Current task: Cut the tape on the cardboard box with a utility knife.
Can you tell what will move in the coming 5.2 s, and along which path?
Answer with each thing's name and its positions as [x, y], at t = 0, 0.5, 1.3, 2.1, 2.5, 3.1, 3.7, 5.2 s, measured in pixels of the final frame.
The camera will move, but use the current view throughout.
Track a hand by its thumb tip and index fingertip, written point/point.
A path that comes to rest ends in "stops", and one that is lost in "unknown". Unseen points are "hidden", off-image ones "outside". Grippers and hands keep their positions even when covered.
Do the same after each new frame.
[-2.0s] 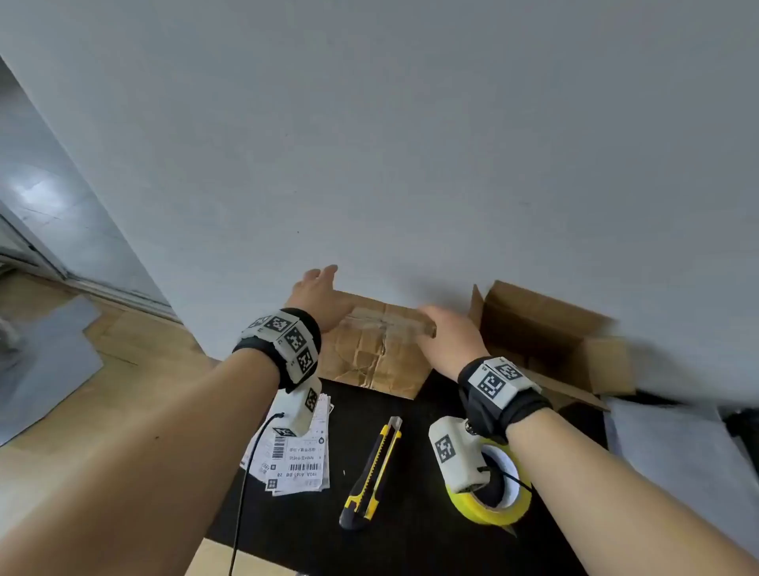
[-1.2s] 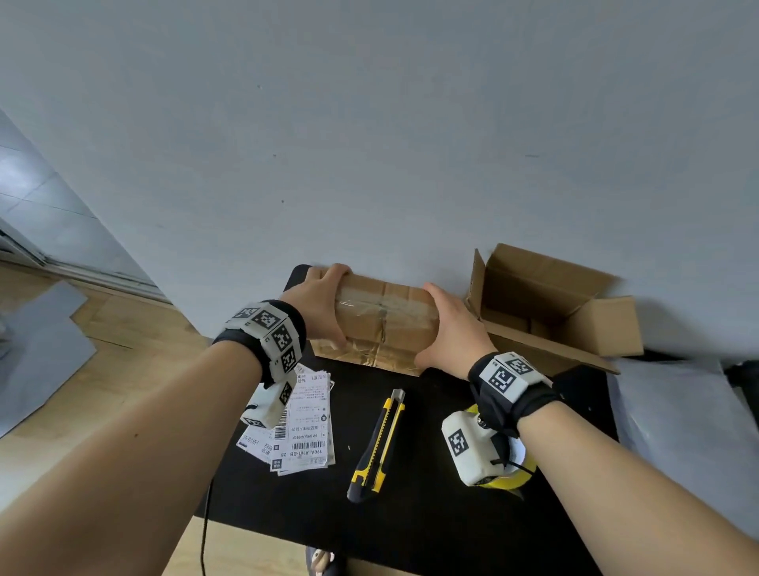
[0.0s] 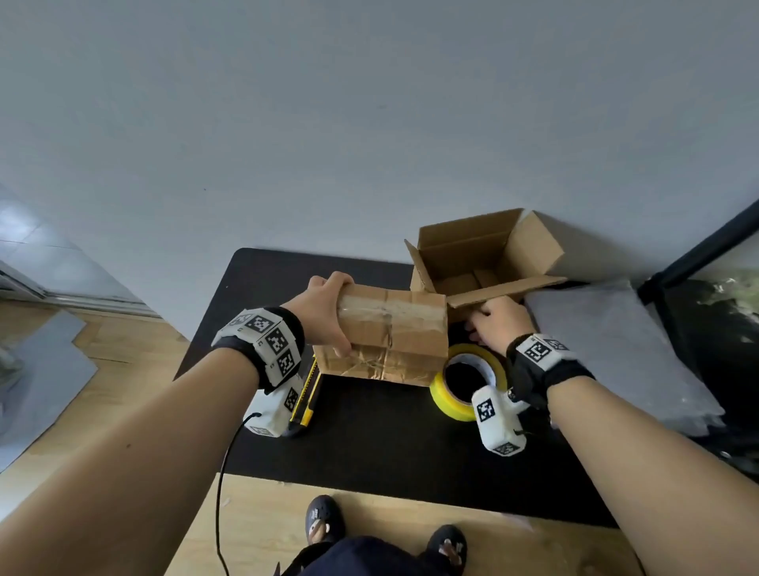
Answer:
yellow and black utility knife: [307, 397] [307, 397] [307, 397] [310, 383] [288, 321] [402, 303] [419, 303] [417, 281]
left hand: [349, 351]/[353, 284] [363, 362]/[358, 295] [284, 326]/[279, 302] [252, 343]/[259, 331] [245, 310]/[253, 295] [352, 329]/[349, 276] [354, 342]/[351, 287] [353, 338]/[346, 283]
right hand: [469, 315]/[464, 329] [430, 294]/[444, 260] [293, 330]/[283, 337] [296, 373]/[314, 313] [260, 316]/[275, 320] [402, 317]/[383, 293] [423, 327]/[398, 287] [417, 277]/[422, 273]

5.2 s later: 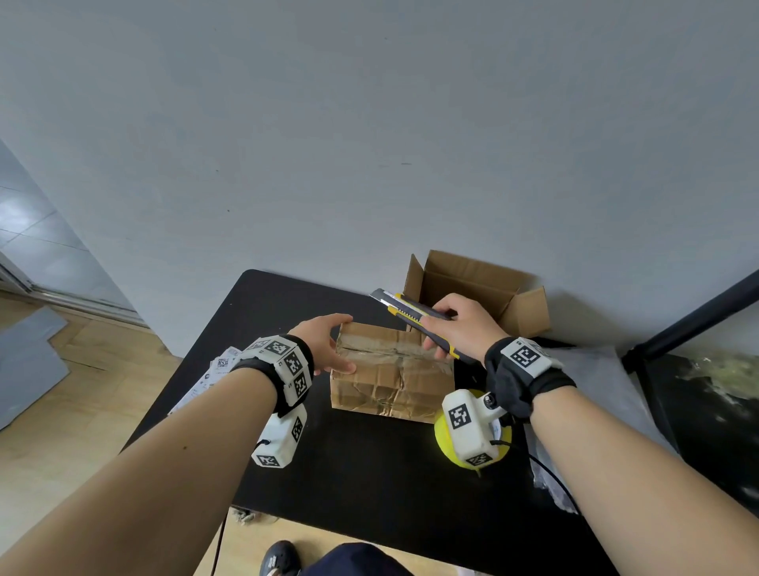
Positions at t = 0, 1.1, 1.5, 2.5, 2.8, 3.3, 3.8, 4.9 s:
taped cardboard box: [390, 373] [380, 379] [377, 378] [382, 375] [388, 378] [392, 377] [397, 375] [407, 375]
yellow and black utility knife: [421, 322] [378, 340] [373, 338] [393, 341] [399, 340] [414, 342] [439, 345] [476, 359]
left hand: [352, 370]/[351, 316] [354, 369]/[349, 314] [352, 369]/[348, 315] [354, 369]/[350, 314] [375, 388]/[377, 316] [371, 390]/[376, 323] [378, 389]/[383, 325] [409, 393]/[414, 333]
right hand: [422, 318]/[427, 315] [383, 336]/[352, 320] [379, 330]/[345, 320] [401, 330]/[369, 335] [406, 331]/[373, 335] [421, 333]/[392, 340] [447, 332]/[415, 337] [481, 342]/[457, 345]

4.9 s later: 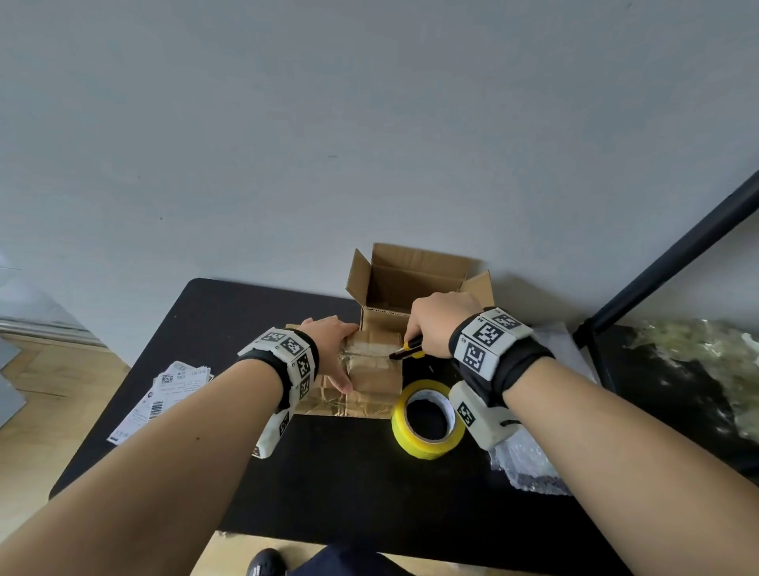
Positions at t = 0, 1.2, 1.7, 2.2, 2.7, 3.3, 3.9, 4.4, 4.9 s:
taped cardboard box: [350, 373] [330, 376] [329, 373] [329, 373] [329, 374] [329, 378] [327, 383] stops
yellow and black utility knife: [415, 349] [412, 353] [412, 353] [412, 355] [419, 365] [420, 373] [421, 382] [422, 378] [420, 371]
left hand: [354, 390]/[360, 329] [368, 396]/[364, 329] [366, 392]/[363, 330] [364, 393]/[362, 327] [364, 394]/[373, 321] [361, 388]/[360, 366] [361, 358]/[355, 354] [352, 350]/[350, 348] [357, 379]/[364, 365]
right hand: [420, 332]/[399, 337] [417, 345]/[392, 331] [417, 343]/[393, 330] [413, 344]/[390, 342] [419, 353]/[390, 351] [423, 359]/[392, 353] [424, 375]/[392, 359] [427, 374]/[392, 358] [424, 358]/[390, 350]

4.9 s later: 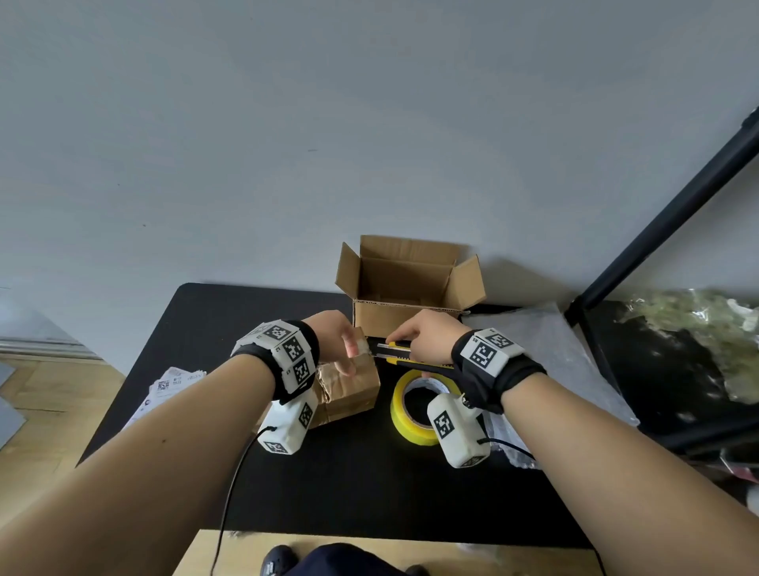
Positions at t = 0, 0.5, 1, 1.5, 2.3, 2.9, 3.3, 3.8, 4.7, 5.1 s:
taped cardboard box: [325, 382] [310, 383] [296, 382] [315, 368] [310, 359] [311, 357] [308, 357] [310, 358] [297, 367] [302, 367]
yellow and black utility knife: [413, 359] [404, 352] [375, 352] [375, 347] [399, 346] [403, 348] [401, 353] [408, 363] [399, 367] [396, 355]
left hand: [351, 372]/[358, 357] [319, 328]/[329, 328] [294, 337]/[295, 303] [277, 318]/[256, 304] [312, 391]/[330, 313] [311, 389]/[328, 318] [329, 392]/[332, 316] [324, 390]/[333, 314] [318, 389]/[311, 329] [330, 352]/[305, 312]
right hand: [416, 346]/[383, 340] [403, 342]/[374, 331] [375, 345]/[346, 330] [374, 340]/[347, 320] [401, 334]/[378, 326] [402, 335]/[380, 322] [398, 341]/[369, 331] [408, 351]/[374, 342] [400, 356]/[364, 352] [401, 346]/[371, 337]

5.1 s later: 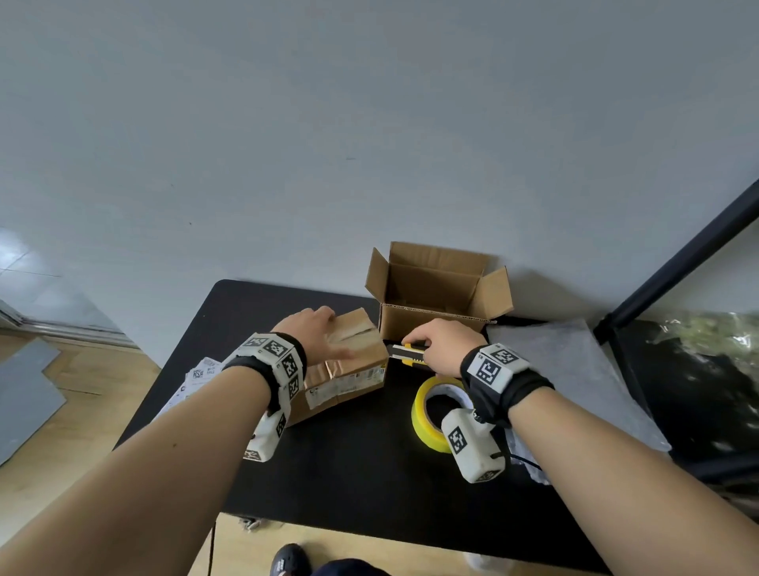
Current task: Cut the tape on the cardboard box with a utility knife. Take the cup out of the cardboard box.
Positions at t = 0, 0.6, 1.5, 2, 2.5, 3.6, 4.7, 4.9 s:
taped cardboard box: [330, 365] [329, 369] [329, 375] [321, 374] [310, 358] [322, 362] stops
yellow and black utility knife: [421, 360] [446, 345] [405, 331] [404, 332] [385, 367] hidden hidden hidden
left hand: [357, 352]/[334, 312] [316, 340]/[306, 333] [328, 358]/[341, 325] [304, 366]/[315, 314] [279, 339]/[277, 320] [262, 350]/[281, 276] [258, 299]/[254, 313] [258, 297]/[250, 314]
right hand: [428, 351]/[398, 340] [426, 321]/[460, 343] [393, 314]/[392, 321] [389, 319]/[394, 329] [385, 367]/[383, 372] [354, 326]/[347, 324] [306, 368]/[321, 365] [300, 368]/[320, 367]

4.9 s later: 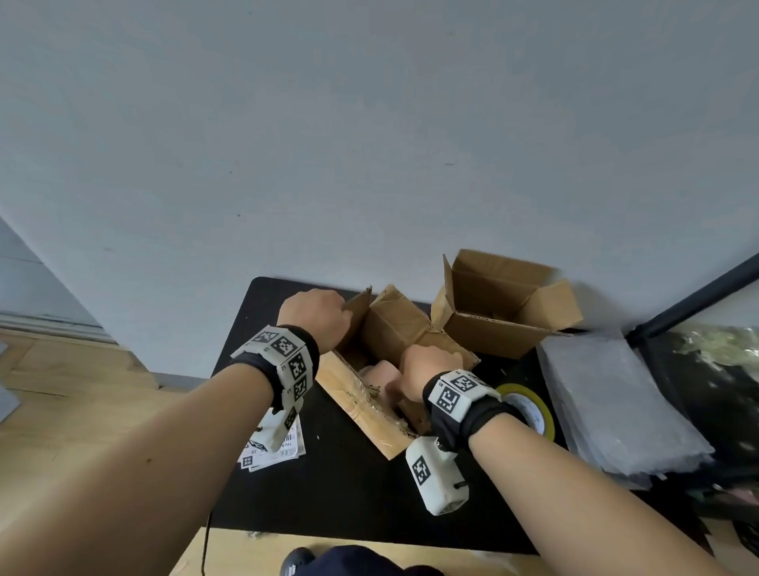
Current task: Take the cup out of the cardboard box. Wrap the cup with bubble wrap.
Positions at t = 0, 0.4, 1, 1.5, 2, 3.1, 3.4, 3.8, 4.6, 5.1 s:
taped cardboard box: [387, 371] [387, 366] [386, 359] [343, 325] [344, 312] [332, 294] stops
pink cup: [382, 379] [380, 369] [389, 368] [404, 295] [430, 331] [425, 391] stops
bubble wrap sheet: [619, 404] [619, 404] [619, 404] [619, 404] [619, 404] [619, 404] [619, 404] [619, 404] [652, 412] [616, 411]
left hand: [344, 304]/[335, 322] [350, 293]/[340, 307] [353, 295]/[344, 312] [288, 284]/[287, 293] [282, 279]/[280, 265] [471, 304]/[474, 307] [595, 342]/[598, 333] [630, 396]/[630, 371] [611, 357]/[628, 346] [583, 372]/[626, 391]
right hand: [386, 380]/[404, 379] [392, 363]/[394, 370] [394, 355]/[397, 359] [411, 289]/[413, 296] [442, 329]/[442, 333] [480, 375]/[478, 386] [601, 369]/[600, 384] [668, 453]/[652, 402] [691, 371]/[682, 379] [636, 372]/[634, 342]

